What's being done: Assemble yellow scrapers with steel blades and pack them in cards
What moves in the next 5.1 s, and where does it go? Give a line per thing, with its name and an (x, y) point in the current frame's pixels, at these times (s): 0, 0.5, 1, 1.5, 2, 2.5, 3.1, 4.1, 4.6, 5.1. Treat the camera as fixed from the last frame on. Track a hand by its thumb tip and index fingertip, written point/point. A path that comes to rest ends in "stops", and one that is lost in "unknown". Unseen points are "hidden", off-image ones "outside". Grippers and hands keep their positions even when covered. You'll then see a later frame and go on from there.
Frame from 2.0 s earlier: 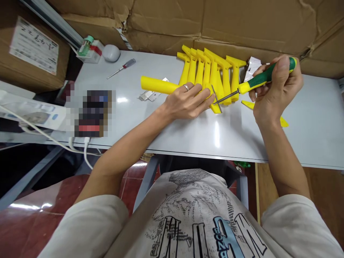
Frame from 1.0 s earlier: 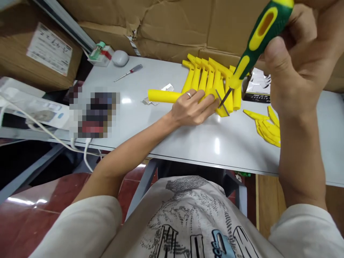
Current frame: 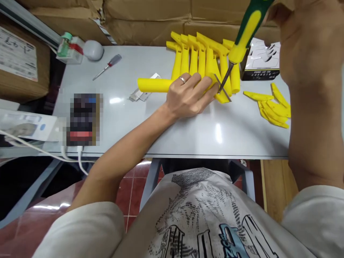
yellow scraper with steel blade: (185, 87) (184, 86) (182, 85) (183, 84) (188, 83) (192, 68) (186, 63) (211, 113) (213, 125) (213, 125)
green and yellow screwdriver: (249, 26) (247, 32) (254, 24) (271, 4) (299, 4) (285, 68) (260, 77) (282, 61) (275, 87) (253, 110)
left hand: (212, 98)/(218, 86) (205, 92)/(217, 82) (201, 91)/(212, 84) (204, 90)/(217, 86) (212, 89)/(223, 87) (203, 78)/(229, 68) (196, 72)/(219, 61) (221, 116)/(222, 116) (178, 113)/(177, 100) (157, 106)/(153, 95)

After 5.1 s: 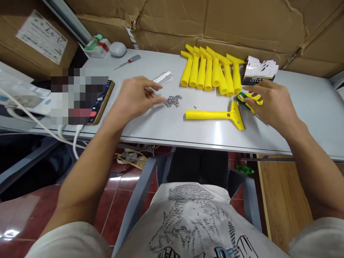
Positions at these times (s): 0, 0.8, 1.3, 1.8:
stack of steel blades: (161, 80) (174, 81) (195, 100) (183, 107)
left hand: (165, 98)/(162, 90) (167, 88)/(168, 84) (187, 103)/(187, 98) (172, 115)/(172, 105)
right hand: (244, 98)/(238, 90) (178, 83)/(175, 81) (200, 100)/(197, 100) (197, 104)/(194, 105)

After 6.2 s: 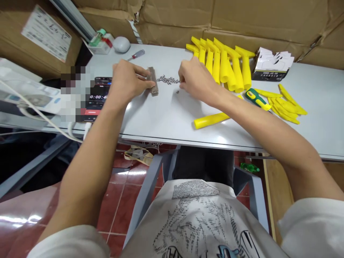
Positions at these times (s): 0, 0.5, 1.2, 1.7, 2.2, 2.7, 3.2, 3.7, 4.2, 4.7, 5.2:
yellow scraper with steel blade: (219, 118) (219, 118) (219, 118) (219, 118) (219, 118) (228, 109) (218, 97) (210, 97) (209, 96) (210, 96) (212, 96)
green and yellow screwdriver: (262, 103) (262, 103) (262, 103) (262, 103) (262, 103) (262, 103) (316, 40) (270, 76) (268, 76) (260, 76) (264, 73)
stack of steel blades: (153, 81) (157, 79) (162, 74) (164, 75) stops
left hand: (153, 86)/(150, 77) (156, 82)/(155, 74) (171, 86)/(170, 74) (181, 76)/(170, 72) (166, 88)/(162, 75) (226, 116)/(232, 102) (218, 103)/(222, 103) (216, 104)/(222, 102) (216, 103)/(222, 102) (219, 103)/(223, 101) (218, 100)/(225, 101)

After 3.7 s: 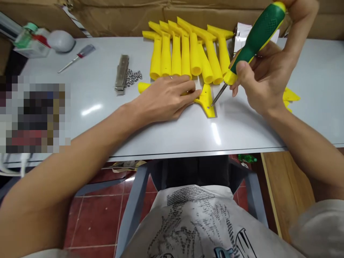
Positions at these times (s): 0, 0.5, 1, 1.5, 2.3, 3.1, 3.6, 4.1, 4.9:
yellow scraper with steel blade: (182, 94) (181, 93) (184, 93) (188, 92) (185, 93) (184, 91) (181, 99) (180, 107) (188, 101)
green and yellow screwdriver: (247, 54) (243, 55) hidden hidden hidden hidden hidden (251, 87) (265, 105)
left hand: (193, 101)/(202, 97) (193, 100)/(202, 97) (198, 99)/(204, 96) (196, 96)/(206, 95) (195, 98)/(205, 95) (196, 99)/(206, 95) (190, 102)/(201, 98) (186, 106)/(200, 102) (214, 79)/(214, 64)
right hand: (239, 58)/outside (235, 65)/(261, 5) (240, 88)/outside (227, 89)/outside (207, 59)/outside (227, 80)/(235, 5) (221, 68)/(241, 9) unknown

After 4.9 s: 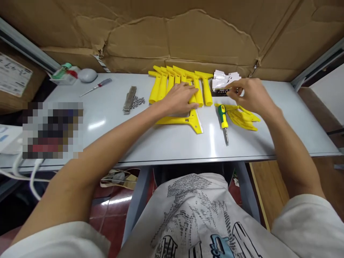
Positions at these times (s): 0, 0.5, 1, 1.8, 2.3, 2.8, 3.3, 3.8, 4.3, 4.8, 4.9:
yellow scraper with steel blade: (181, 120) (181, 120) (181, 120) (181, 120) (181, 120) (181, 120) (181, 120) (176, 119) (173, 111) (176, 112) (176, 112)
left hand: (199, 103)/(200, 93) (198, 104)/(201, 86) (174, 99)/(175, 82) (153, 97)/(141, 99) (149, 91)/(140, 93) (183, 102)/(175, 94) (195, 104)/(189, 103) (185, 122)/(186, 115) (184, 113)/(188, 112) (186, 109)/(190, 113) (186, 109)/(190, 113)
right hand: (228, 93)/(223, 89) (207, 97)/(205, 90) (199, 101)/(199, 88) (210, 96)/(208, 95) (212, 95)/(208, 96) (192, 102)/(195, 97) (188, 107)/(194, 105) (197, 110)/(194, 114) (190, 108)/(196, 107) (190, 108)/(200, 96) (190, 108)/(199, 101)

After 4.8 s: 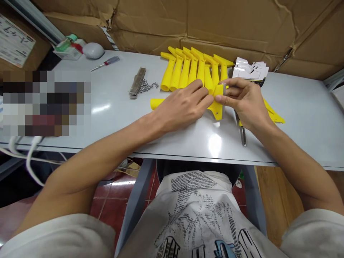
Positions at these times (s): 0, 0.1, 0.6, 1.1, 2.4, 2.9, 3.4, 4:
yellow scraper with steel blade: (191, 102) (190, 103) (193, 102) (184, 114) (189, 109) (191, 109) (194, 117) (194, 116)
left hand: (201, 100)/(205, 107) (202, 101)/(205, 106) (205, 103)/(208, 102) (164, 90)/(154, 86) (202, 115)/(203, 122) (208, 114)/(206, 111) (213, 116)/(206, 113) (212, 114)/(204, 111)
right hand: (208, 99)/(219, 87) (209, 100)/(218, 93) (212, 98)/(218, 92) (207, 118)/(205, 123) (206, 128)/(204, 132) (207, 111)/(208, 107) (204, 109)/(212, 101) (202, 108)/(210, 100)

